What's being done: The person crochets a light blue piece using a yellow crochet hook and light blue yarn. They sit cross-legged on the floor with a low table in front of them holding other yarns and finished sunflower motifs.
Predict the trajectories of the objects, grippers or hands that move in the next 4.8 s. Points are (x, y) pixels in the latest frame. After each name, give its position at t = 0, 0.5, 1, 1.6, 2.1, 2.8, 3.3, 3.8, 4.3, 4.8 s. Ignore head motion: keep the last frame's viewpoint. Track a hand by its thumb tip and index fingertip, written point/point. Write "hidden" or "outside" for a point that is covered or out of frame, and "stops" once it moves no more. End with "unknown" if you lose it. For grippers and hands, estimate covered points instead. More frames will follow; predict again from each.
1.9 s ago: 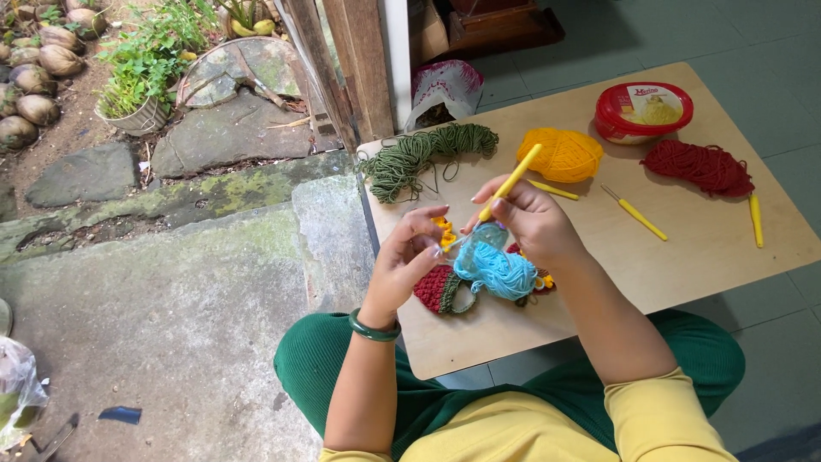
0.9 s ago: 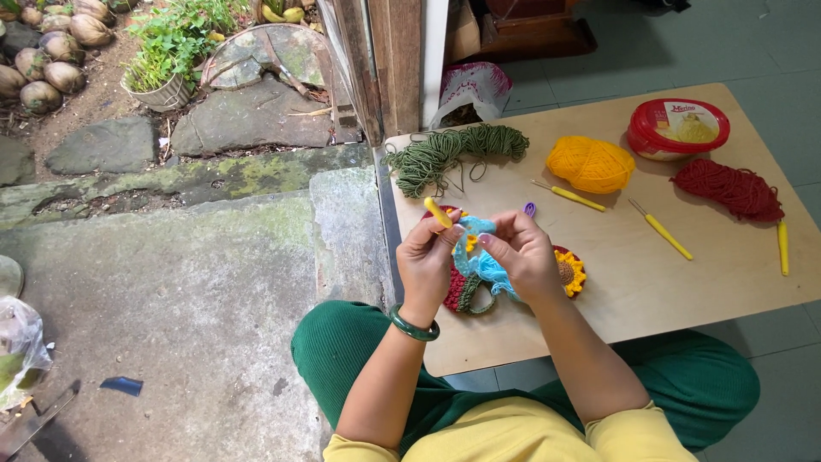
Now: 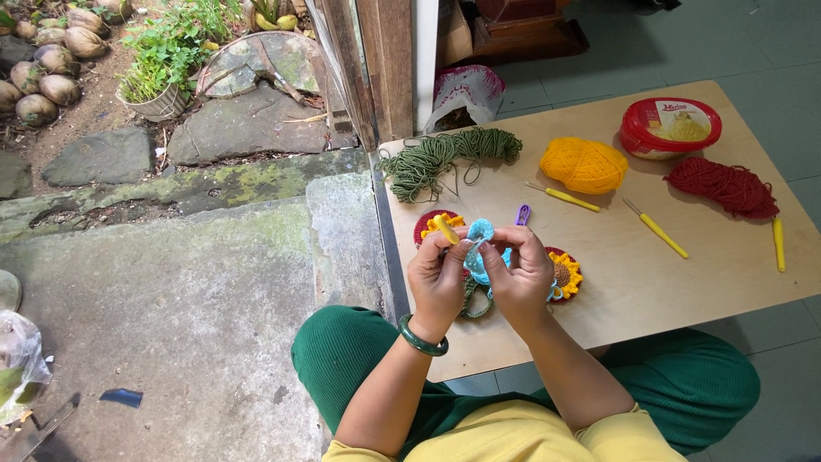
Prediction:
yellow crochet hook: (448, 231) (447, 220) (480, 229) (490, 265) (463, 266) (450, 238) (466, 238) (501, 267) (472, 216) (472, 207)
light blue crochet piece: (478, 241) (484, 238) (488, 257) (499, 261) (494, 263) (487, 260) (492, 264) (501, 262) (486, 255) (490, 250)
left hand: (469, 241)/(468, 241) (469, 240)/(468, 236) (481, 246)/(480, 239) (491, 260)/(490, 250) (479, 259)/(480, 249) (472, 246)/(468, 237) (482, 252)/(479, 246) (492, 257)/(491, 248) (477, 244)/(472, 237) (482, 240)/(478, 232)
right hand: (481, 242)/(491, 236) (541, 231)/(514, 213) (497, 266)/(500, 249) (499, 267)/(506, 261) (495, 274)/(524, 260) (490, 277)/(504, 270) (506, 267)/(501, 261) (521, 269)/(519, 246) (497, 272)/(501, 242) (507, 255)/(509, 254)

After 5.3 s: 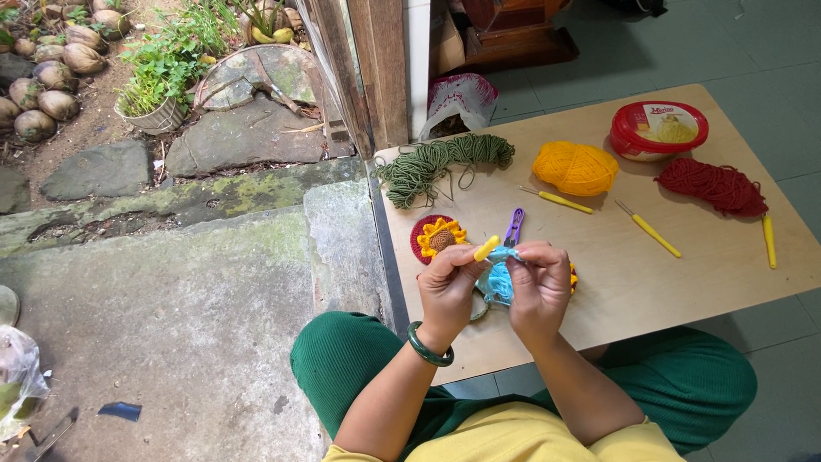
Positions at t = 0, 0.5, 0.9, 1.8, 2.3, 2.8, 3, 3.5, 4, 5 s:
yellow crochet hook: (485, 250) (478, 245) (518, 247) (539, 275) (551, 276) (548, 262) (544, 265) (535, 275) (529, 233) (513, 234)
light blue crochet piece: (500, 257) (498, 258) (491, 269) (478, 273) (490, 279) (482, 274) (484, 277) (482, 278) (481, 258) (475, 252)
left hand: (486, 261)/(481, 254) (478, 259)/(473, 252) (487, 272)/(487, 258) (501, 276)/(497, 264) (499, 285)/(495, 255) (484, 266)/(487, 255) (490, 284)/(492, 234) (493, 284)/(479, 232) (474, 277)/(474, 223) (473, 248)/(449, 204)
right hand: (512, 257)/(519, 255) (503, 265)/(518, 248) (492, 261)/(491, 235) (520, 276)/(519, 265) (529, 273)/(526, 273) (538, 266)/(540, 262) (522, 272)/(523, 265) (508, 275)/(510, 269) (507, 240)/(503, 233) (482, 242)/(483, 234)

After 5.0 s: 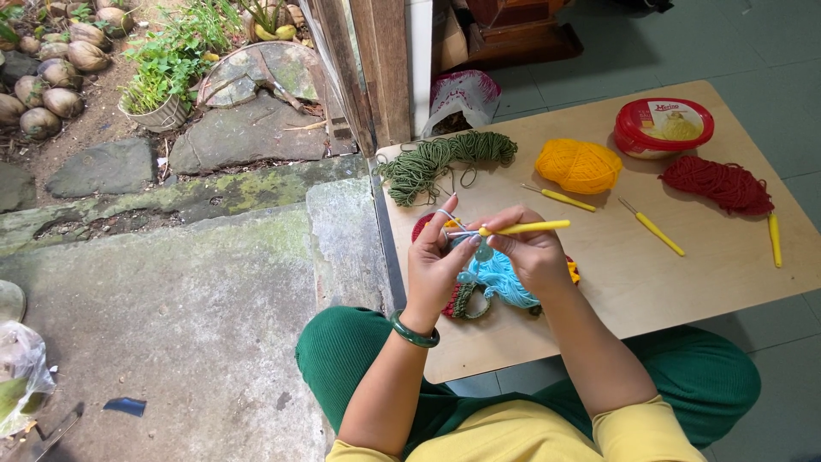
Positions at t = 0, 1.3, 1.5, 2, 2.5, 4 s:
yellow crochet hook: (516, 230) (556, 261) stops
light blue crochet piece: (477, 248) (496, 273) (490, 274) (476, 276) (476, 275) (498, 287)
left hand: (475, 243)/(451, 199) (483, 267)/(476, 224) (478, 268)/(471, 225) (465, 263)/(463, 228) (465, 260)/(464, 224) (502, 286)/(503, 247)
right hand: (485, 238)/(486, 230) (537, 261)/(535, 261) (534, 264)/(530, 264) (530, 263)/(523, 269) (529, 261)/(521, 268) (542, 264)/(536, 267)

